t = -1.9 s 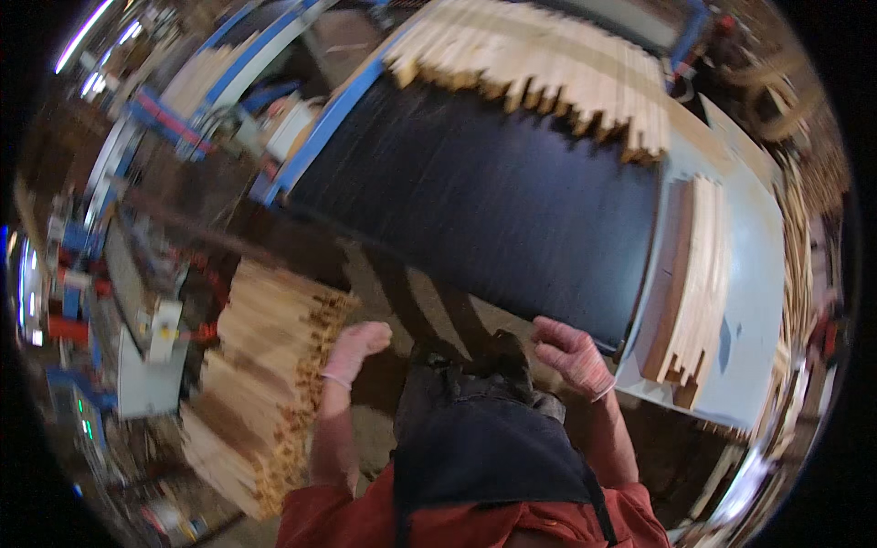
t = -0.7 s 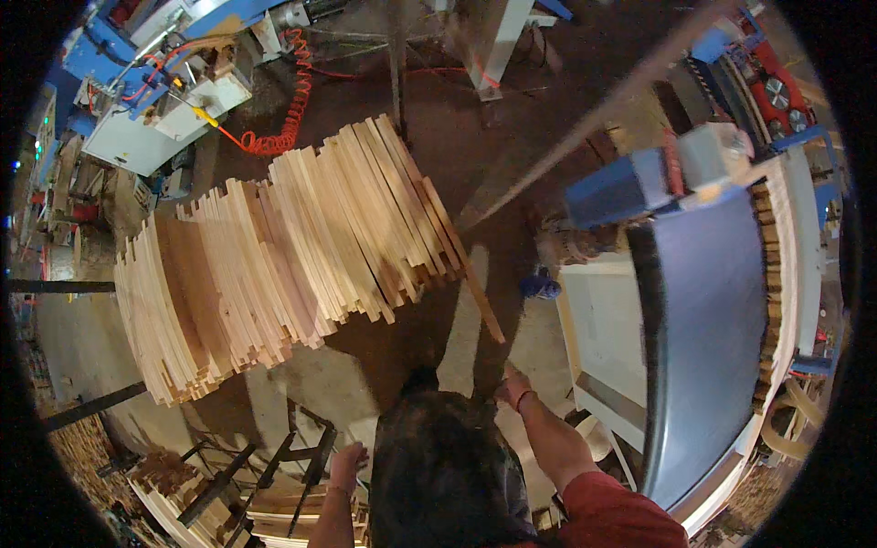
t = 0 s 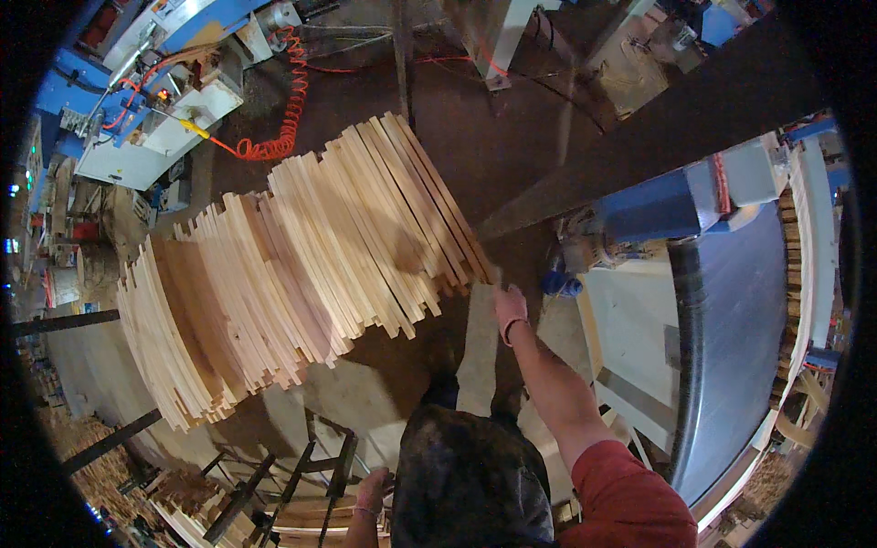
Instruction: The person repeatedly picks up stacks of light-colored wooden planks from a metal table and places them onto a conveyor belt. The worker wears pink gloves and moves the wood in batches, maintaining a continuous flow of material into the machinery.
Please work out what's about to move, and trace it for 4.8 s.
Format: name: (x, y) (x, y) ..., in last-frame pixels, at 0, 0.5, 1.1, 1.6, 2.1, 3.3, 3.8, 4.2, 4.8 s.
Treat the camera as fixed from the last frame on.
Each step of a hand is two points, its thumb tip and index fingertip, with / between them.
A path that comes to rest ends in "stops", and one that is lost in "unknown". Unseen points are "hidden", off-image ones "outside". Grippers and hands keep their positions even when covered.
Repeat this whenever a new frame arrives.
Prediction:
left hand: (384, 468)/(391, 471) (371, 415)/(378, 411) (390, 386)/(392, 381) (497, 411)/(488, 404) (555, 445)/(544, 436) (525, 403)/(506, 393) (475, 418)/(471, 401) (516, 403)/(502, 394) (512, 414)/(497, 402)
right hand: (496, 288)/(497, 290) (509, 417)/(514, 408) (507, 461)/(516, 448) (469, 512)/(469, 508) (472, 514)/(470, 508) (485, 500)/(485, 496) (495, 501)/(499, 496) (478, 506)/(478, 502) (466, 507)/(465, 503)

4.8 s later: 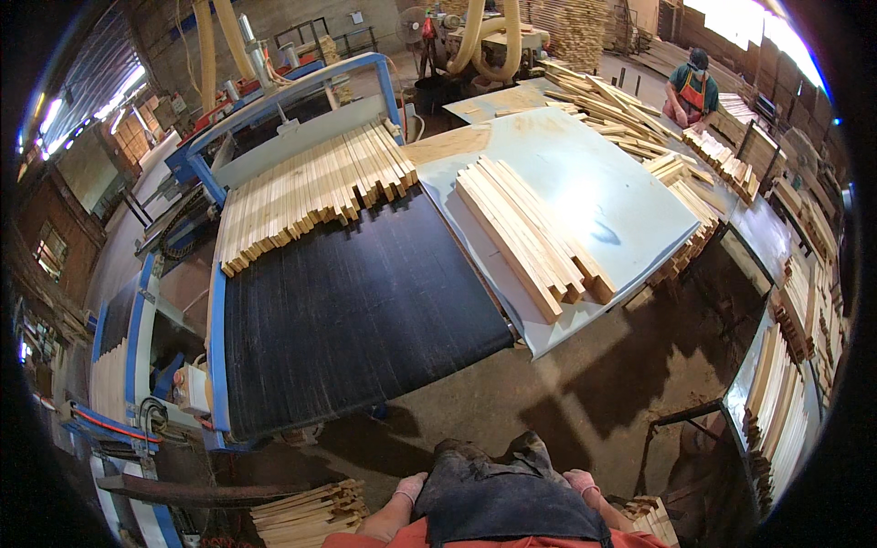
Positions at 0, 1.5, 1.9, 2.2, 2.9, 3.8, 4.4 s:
left hand: (429, 473)/(427, 480) (432, 454)/(431, 462) (442, 445)/(439, 454) (451, 443)/(447, 452) (492, 426)/(485, 437) (462, 507)/(459, 510) outside
right hand: (560, 483)/(560, 481) (545, 474)/(547, 474) (540, 489)/(544, 491) (550, 489)/(550, 492) (599, 491)/(595, 492) (621, 442)/(625, 443) (508, 452)/(506, 450)

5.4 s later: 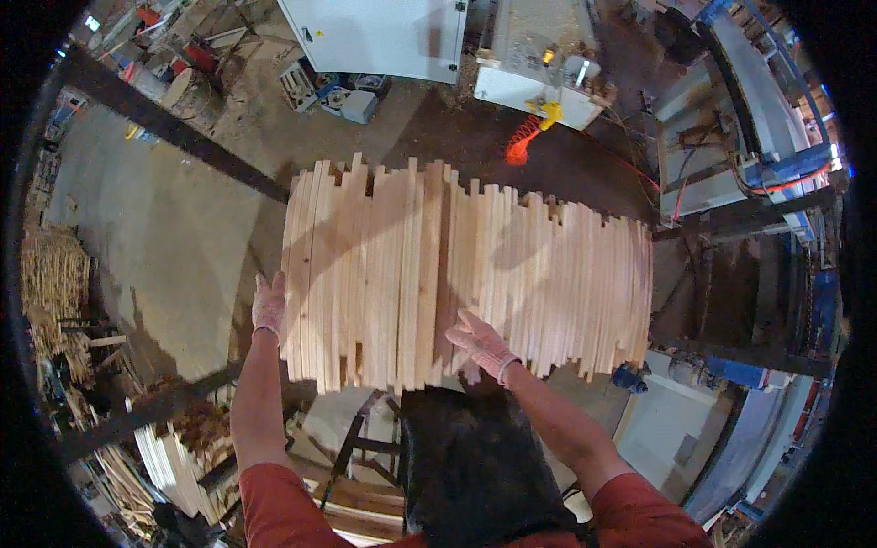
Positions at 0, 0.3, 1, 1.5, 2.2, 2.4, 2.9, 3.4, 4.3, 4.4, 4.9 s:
wide batch of pale knotty wooden strips: (367, 274) (360, 270) (348, 280) (473, 260) (714, 484) (712, 506) (730, 471) (754, 456) stops
small batch of pale wooden strips: outside outside outside outside outside outside outside outside (676, 535) (682, 528) (721, 483)
left hand: (286, 291)/(274, 271) (292, 274)/(300, 272) (274, 310)/(273, 294) (429, 310)/(415, 269) (686, 467)/(709, 437) (713, 482)/(721, 466) (746, 439)/(739, 435) (757, 437)/(768, 426) (670, 543)/(689, 530) (672, 540)/(692, 526) (706, 480)/(725, 468)
right hand: (449, 328)/(459, 312) (409, 294)/(439, 299) (406, 298)/(428, 306) (495, 343)/(495, 338) (677, 515)/(661, 511) (682, 526)/(663, 529) (707, 495)/(689, 505) (742, 465)/(731, 460) (681, 540)/(667, 544) (684, 535)/(671, 540) (716, 491)/(706, 496)

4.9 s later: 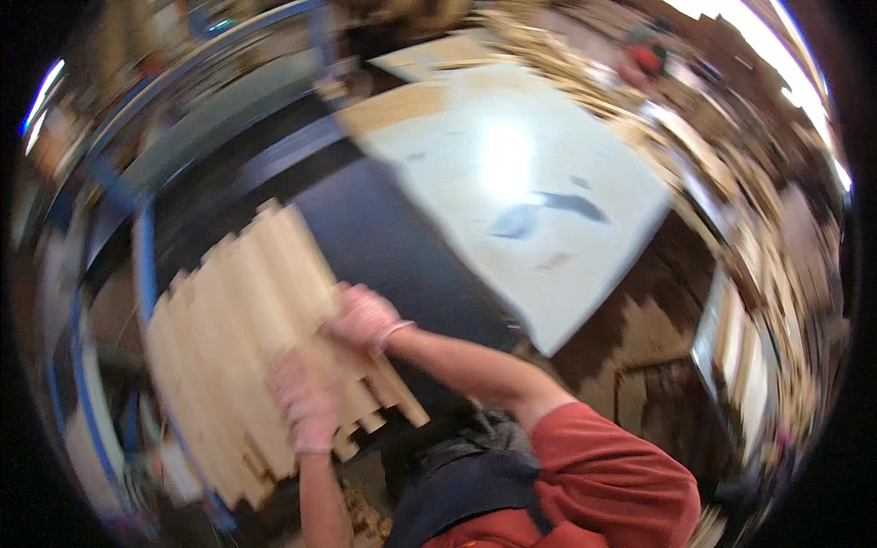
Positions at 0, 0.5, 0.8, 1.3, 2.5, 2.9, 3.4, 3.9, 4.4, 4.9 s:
small batch of pale wooden strips: (312, 329) (353, 278) hidden hidden hidden hidden hidden hidden hidden hidden
left hand: (335, 376)/(296, 352) (384, 314)/(363, 286) (575, 290)/(568, 265) (656, 261)/(650, 248) (708, 216)/(701, 217) (703, 205)/(695, 205) (701, 171)/(695, 165) (702, 178)/(691, 170) (705, 170)/(701, 158) (719, 186)/(713, 175)
right hand: (328, 323)/(350, 300) (459, 400)/(450, 393) (632, 340)/(616, 324) (671, 325)/(659, 325) (712, 228)/(706, 234) (718, 209)/(720, 218) (733, 201)/(732, 210) (732, 206)/(729, 215) (731, 205)/(732, 211) (726, 188)/(733, 195)

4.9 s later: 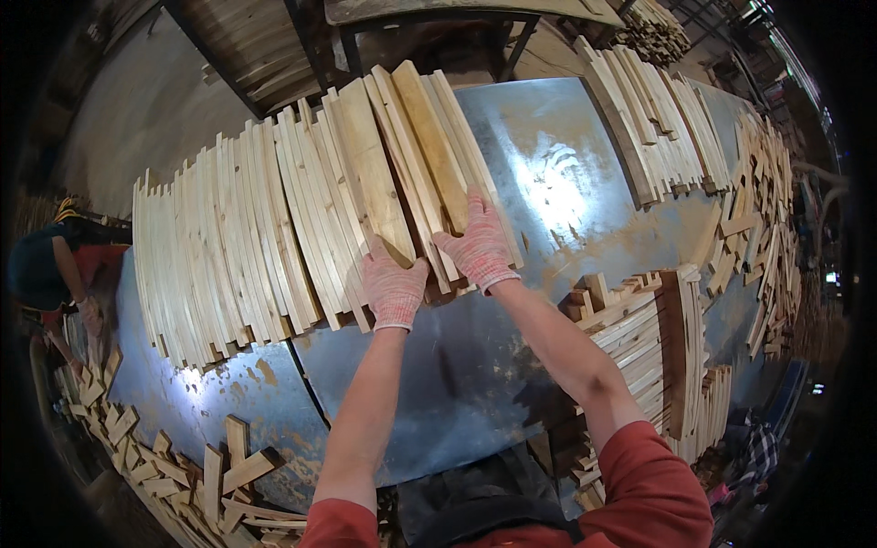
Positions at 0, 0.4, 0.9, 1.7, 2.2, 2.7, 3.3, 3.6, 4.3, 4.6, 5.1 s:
small handful of pale wooden strips: hidden hidden hidden (407, 229) (409, 222) (420, 224) (407, 219) (412, 229) (634, 337) (646, 341) (648, 357)
left hand: (415, 262)/(369, 238) (415, 257)/(389, 241) (415, 268)/(390, 258) (408, 302)/(397, 297) (394, 309)/(374, 302) (408, 304)/(384, 300) (420, 301)/(393, 284) (384, 317)/(353, 308) (336, 336)/(329, 342) (348, 328)/(319, 319) (342, 315)/(317, 314)
right hand: (439, 233)/(476, 189) (431, 250)/(470, 209) (438, 271)/(453, 249) (436, 293)/(438, 282) (437, 288)/(442, 276) (440, 286)/(445, 269) (396, 267)/(431, 220) (415, 269)/(450, 219) (637, 401)/(666, 368) (636, 382)/(673, 351) (482, 221)/(508, 208)

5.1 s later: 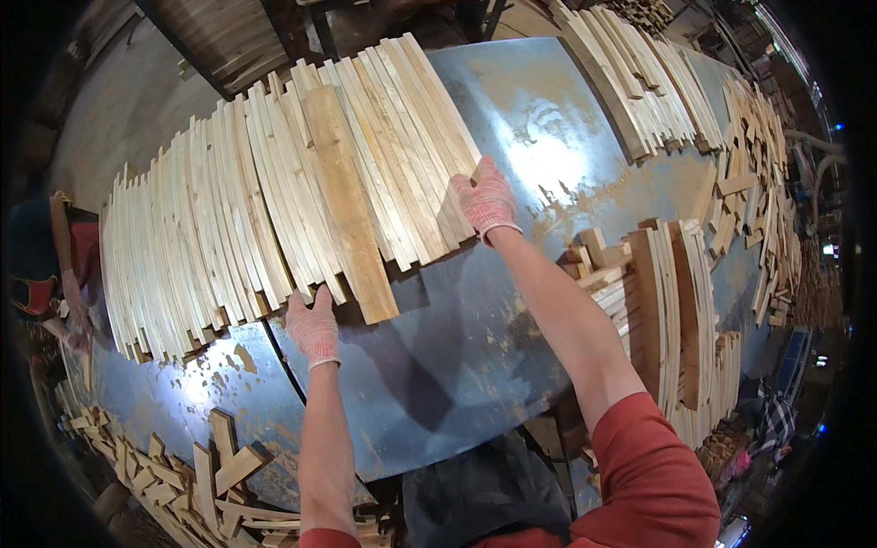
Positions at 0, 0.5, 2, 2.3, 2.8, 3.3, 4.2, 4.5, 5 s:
large batch of pale wooden strips: (363, 167) (388, 229) (451, 408) (428, 446) outside outside outside outside outside
broad honey-brown wooden plank: (348, 203) (365, 274) (439, 474) (437, 523) outside outside outside outside outside
left hand: (321, 290)/(297, 292) (330, 362)/(321, 358) (390, 488)/(375, 463) outside/(374, 527) outside outside outside outside outside
right hand: (463, 178)/(491, 164) (481, 278)/(505, 270) (538, 431)/(537, 415) (530, 471)/(525, 447) outside outside outside outside outside

